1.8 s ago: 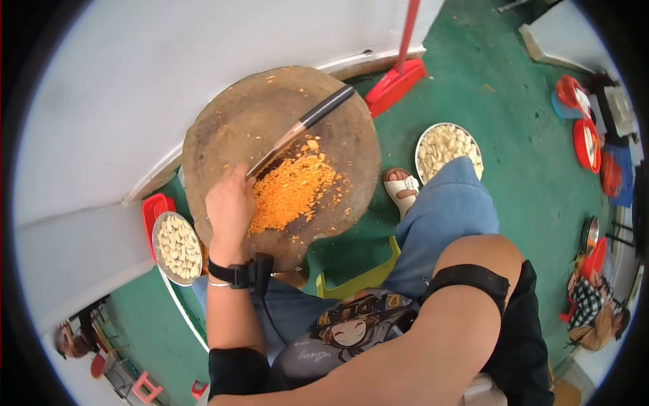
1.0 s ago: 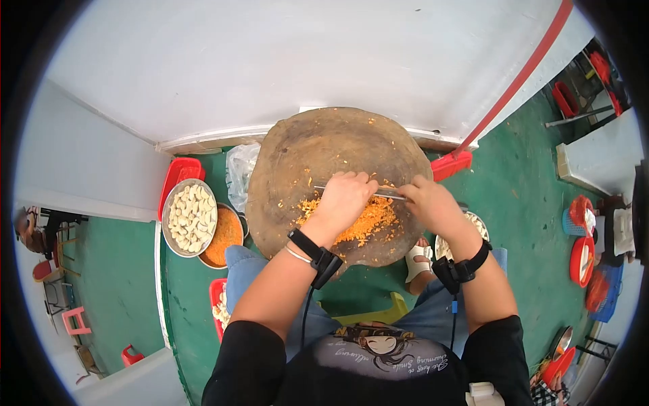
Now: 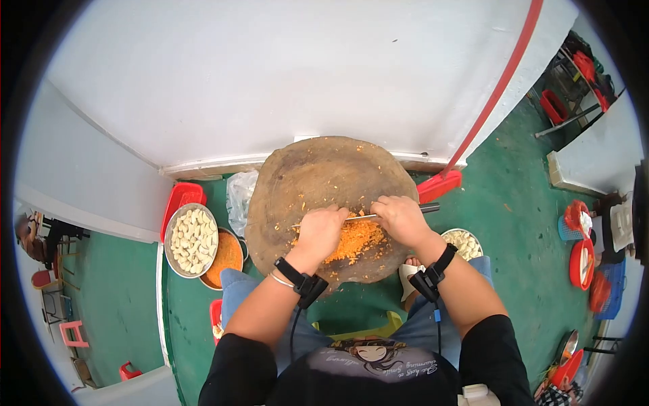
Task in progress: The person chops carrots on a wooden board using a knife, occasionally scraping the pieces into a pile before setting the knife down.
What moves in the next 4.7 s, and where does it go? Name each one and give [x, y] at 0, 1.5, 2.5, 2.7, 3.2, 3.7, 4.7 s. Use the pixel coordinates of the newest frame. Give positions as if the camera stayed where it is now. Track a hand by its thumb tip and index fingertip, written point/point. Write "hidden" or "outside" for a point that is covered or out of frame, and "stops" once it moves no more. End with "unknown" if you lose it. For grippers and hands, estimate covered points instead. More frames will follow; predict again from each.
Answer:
steel cleaver with black handle: [361, 217] [362, 218] [355, 215] [356, 218] [357, 212] [354, 201] [348, 212]
left hand: [339, 221]/[339, 220] [337, 221]/[338, 220] [332, 219]/[332, 218] [333, 222]/[334, 222] [334, 215]/[334, 217] [325, 206]/[328, 203] [321, 217]/[319, 217]
right hand: [376, 216]/[379, 214] [379, 219]/[381, 216] [371, 216]/[376, 212] [373, 219]/[378, 215] [373, 214]/[377, 210] [376, 203]/[374, 199] [368, 213]/[368, 212]

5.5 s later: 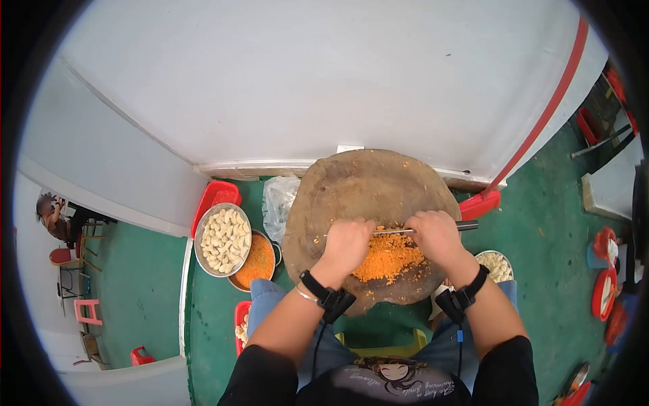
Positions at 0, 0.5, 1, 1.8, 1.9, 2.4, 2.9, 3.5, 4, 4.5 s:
left hand: [368, 234]/[366, 235] [365, 230]/[365, 229] [359, 234]/[358, 235] [363, 240]/[361, 239] stops

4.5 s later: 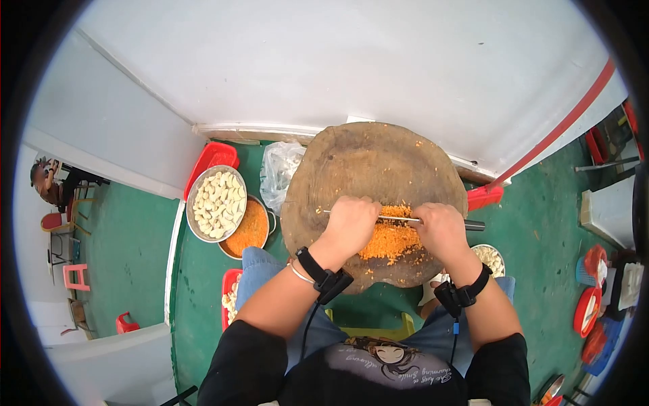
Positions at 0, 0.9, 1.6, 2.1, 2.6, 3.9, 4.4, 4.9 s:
steel cleaver with black handle: [396, 218] [397, 212] [400, 204] [397, 213] [400, 219] stops
left hand: [366, 218]/[367, 217] [368, 209]/[370, 209] [370, 203]/[372, 203] [367, 212]/[370, 211] [372, 217]/[372, 218] [377, 221]/[380, 220] [375, 222]/[376, 222] [372, 219]/[375, 218]
right hand: [415, 224]/[419, 222] [415, 216]/[419, 213] [420, 208]/[419, 206] [417, 218]/[418, 218] [417, 223]/[421, 220] [422, 226]/[426, 223] [419, 229]/[424, 227] [420, 224]/[423, 223]

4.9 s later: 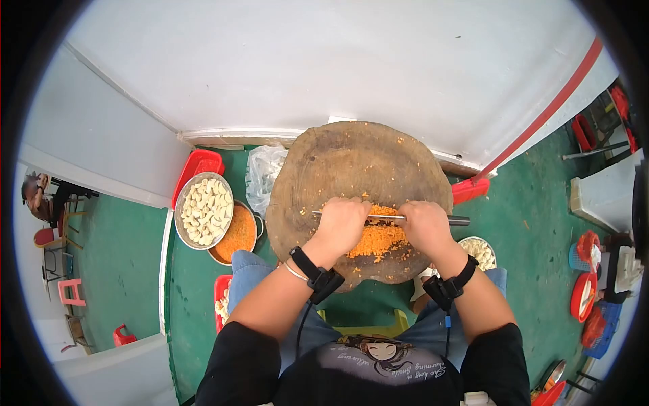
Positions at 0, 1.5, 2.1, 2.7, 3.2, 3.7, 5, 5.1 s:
left hand: [356, 217]/[358, 216] [355, 210]/[357, 211] [351, 209]/[353, 209] [348, 208]/[349, 208] [349, 206]/[350, 206] [348, 203]/[346, 188] unknown

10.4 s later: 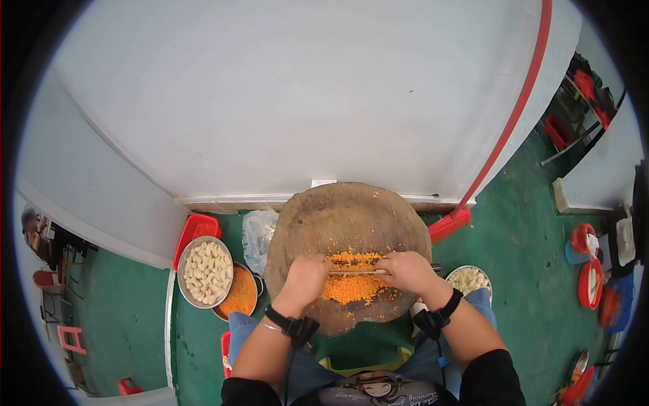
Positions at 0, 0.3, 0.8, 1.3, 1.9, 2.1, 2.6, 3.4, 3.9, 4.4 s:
steel cleaver with black handle: [358, 271] [358, 273] [356, 273] [358, 269] [356, 275] [357, 270] [358, 270] [350, 260] [348, 270] [354, 262]
left hand: [322, 272]/[325, 272] [320, 274]/[321, 274] [320, 274]/[321, 274] [320, 270]/[321, 269] [321, 274]/[322, 275] [322, 270]/[322, 271] [322, 270]/[324, 271] [368, 405]/[383, 404] unknown

